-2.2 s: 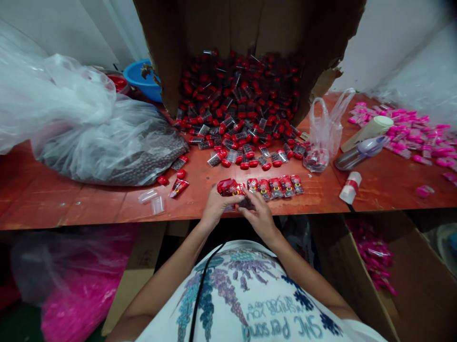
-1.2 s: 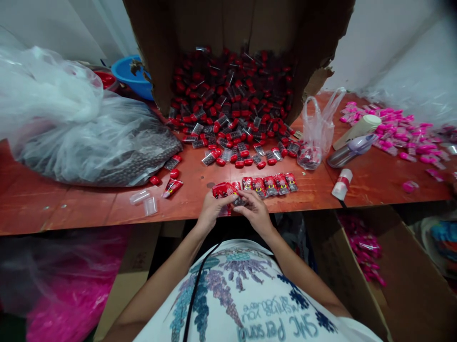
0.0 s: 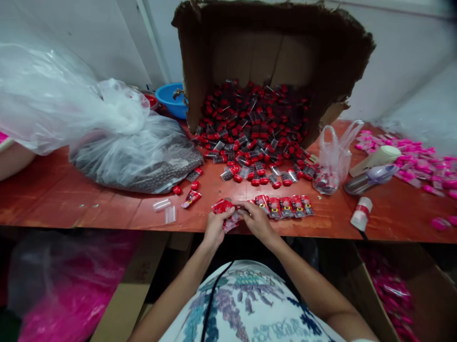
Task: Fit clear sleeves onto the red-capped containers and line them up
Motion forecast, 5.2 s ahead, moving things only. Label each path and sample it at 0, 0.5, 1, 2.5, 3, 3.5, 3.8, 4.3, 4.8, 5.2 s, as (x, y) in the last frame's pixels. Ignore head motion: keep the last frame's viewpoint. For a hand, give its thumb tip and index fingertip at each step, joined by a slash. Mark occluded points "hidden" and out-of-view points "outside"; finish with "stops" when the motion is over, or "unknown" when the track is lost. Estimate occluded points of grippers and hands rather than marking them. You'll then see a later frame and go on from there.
stack of red printed sleeves: (224, 208) (223, 208) (226, 203) (225, 199) (229, 198) (230, 198) (230, 198) (236, 201) stops
red-capped container: (241, 213) (251, 207) stops
red-capped container: hidden (251, 175) (250, 186) (247, 204) (251, 207) (252, 208) stops
left hand: (236, 209)/(231, 205) (229, 199)/(226, 200) (232, 197)/(230, 199) (237, 195)/(232, 195) (247, 201)/(240, 196) (245, 201)/(238, 196) (245, 201)/(237, 195) (252, 206)/(246, 200) (247, 204)/(243, 199) (247, 205)/(242, 200)
right hand: (241, 211)/(235, 205) (250, 176)/(251, 170) (250, 184)/(247, 182) (255, 203)/(249, 196) (256, 208)/(250, 199) (260, 210)/(253, 201) (261, 211)/(254, 202) (259, 211)/(255, 201) (255, 213)/(255, 203) (254, 215)/(253, 205)

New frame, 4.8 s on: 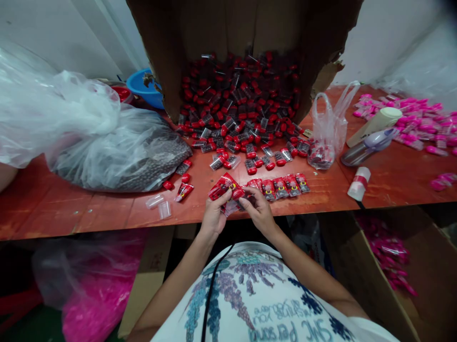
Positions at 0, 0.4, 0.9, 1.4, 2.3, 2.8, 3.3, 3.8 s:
left hand: (233, 192)/(230, 187) (233, 193)/(228, 188) (232, 191)/(226, 187) (226, 185)/(220, 183) (231, 190)/(226, 187) (238, 199)/(234, 194) stops

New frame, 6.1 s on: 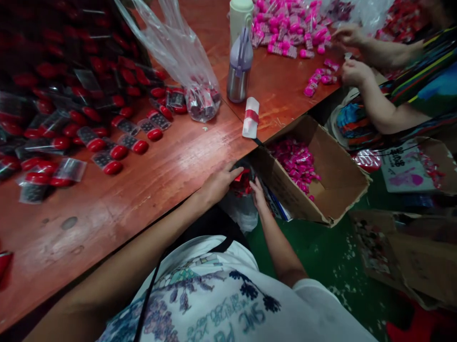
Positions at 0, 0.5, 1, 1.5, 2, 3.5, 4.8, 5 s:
stack of red printed sleeves: (240, 181) (199, 213) (148, 227) (12, 269) outside outside outside outside
red-capped container: hidden hidden hidden (19, 195) (22, 189) outside outside outside
left hand: (229, 183)/(246, 170) (211, 210)/(208, 195) (155, 220)/(160, 208) (35, 255)/(33, 247) (9, 260)/outside outside outside outside

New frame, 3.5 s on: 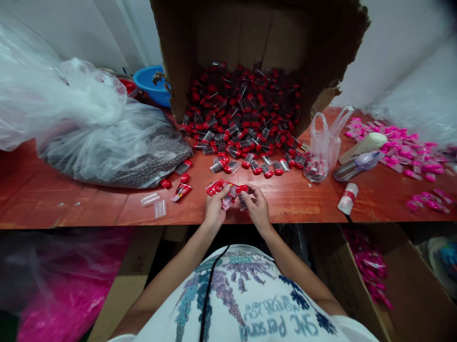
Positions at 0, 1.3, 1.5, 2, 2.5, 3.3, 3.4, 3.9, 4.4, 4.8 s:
stack of red printed sleeves: (219, 190) (225, 189) (223, 188) (228, 189) (228, 188) (231, 192) (231, 193) (231, 199) (227, 197) (222, 199)
red-capped container: (243, 194) (245, 196) (244, 197) (250, 195) (251, 195) (250, 196) (249, 198) (282, 192) stops
left hand: (231, 187)/(226, 186) (240, 199)/(234, 184) (239, 195)/(232, 185) (243, 196)/(237, 192) (240, 193)/(237, 191) (245, 199)/(243, 195) (246, 199)/(243, 196) (237, 196)/(234, 193) (239, 199)/(236, 194) (228, 196)/(225, 193)
right hand: (244, 194)/(244, 186) (242, 200)/(242, 192) (241, 203)/(240, 190) (245, 201)/(251, 190) (248, 199)/(253, 191) (249, 202)/(251, 189) (249, 205)/(248, 191) (284, 194)/(286, 190) (242, 200)/(236, 188) (269, 177)/(260, 169)

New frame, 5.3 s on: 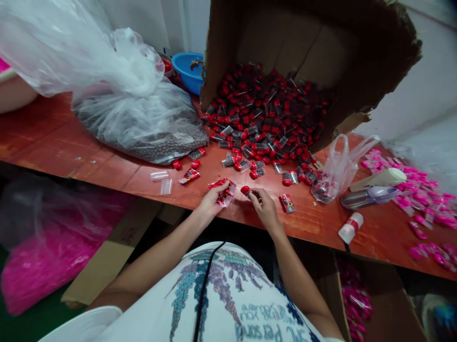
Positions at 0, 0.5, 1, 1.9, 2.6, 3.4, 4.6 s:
stack of red printed sleeves: (224, 190) (222, 187) (226, 186) (234, 187) (238, 186) (238, 184) (243, 196)
red-capped container: (249, 193) (242, 198) (244, 200) (248, 201) (251, 199) (258, 200) (281, 203)
left hand: (230, 183)/(227, 182) (234, 185)/(230, 184) (243, 195)/(236, 189) (246, 199)/(243, 194) (251, 196)/(247, 192) (252, 195)/(243, 179) (250, 200)/(247, 194)
right hand: (252, 195)/(249, 191) (244, 201)/(244, 196) (248, 202)/(246, 195) (252, 201)/(249, 195) (253, 200)/(253, 194) (256, 203)/(256, 195) (263, 202)/(266, 195)

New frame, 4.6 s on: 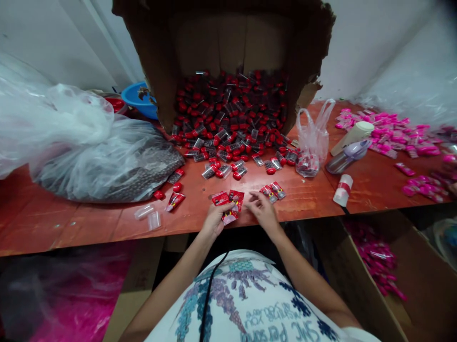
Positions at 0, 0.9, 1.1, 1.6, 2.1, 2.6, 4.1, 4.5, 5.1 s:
stack of red printed sleeves: (228, 203) (204, 205) (206, 204) (203, 200) (203, 197) (211, 197) (220, 196) stops
red-capped container: hidden (235, 192) (235, 197) (228, 206) (230, 207) (230, 205) (238, 205) stops
left hand: (236, 204)/(232, 199) (213, 194)/(208, 196) (213, 192)/(209, 195) (217, 195)/(212, 194) (220, 198)/(214, 194) (226, 204)/(221, 198) (236, 204)/(226, 186) (236, 203)/(228, 197) (234, 202)/(229, 199)
right hand: (250, 202)/(251, 194) (239, 195)/(237, 192) (238, 200)/(234, 197) (232, 208)/(227, 204) (235, 208)/(229, 202) (236, 207)/(231, 201) (241, 208)/(240, 202) (240, 210)/(237, 205) (237, 212)/(236, 199)

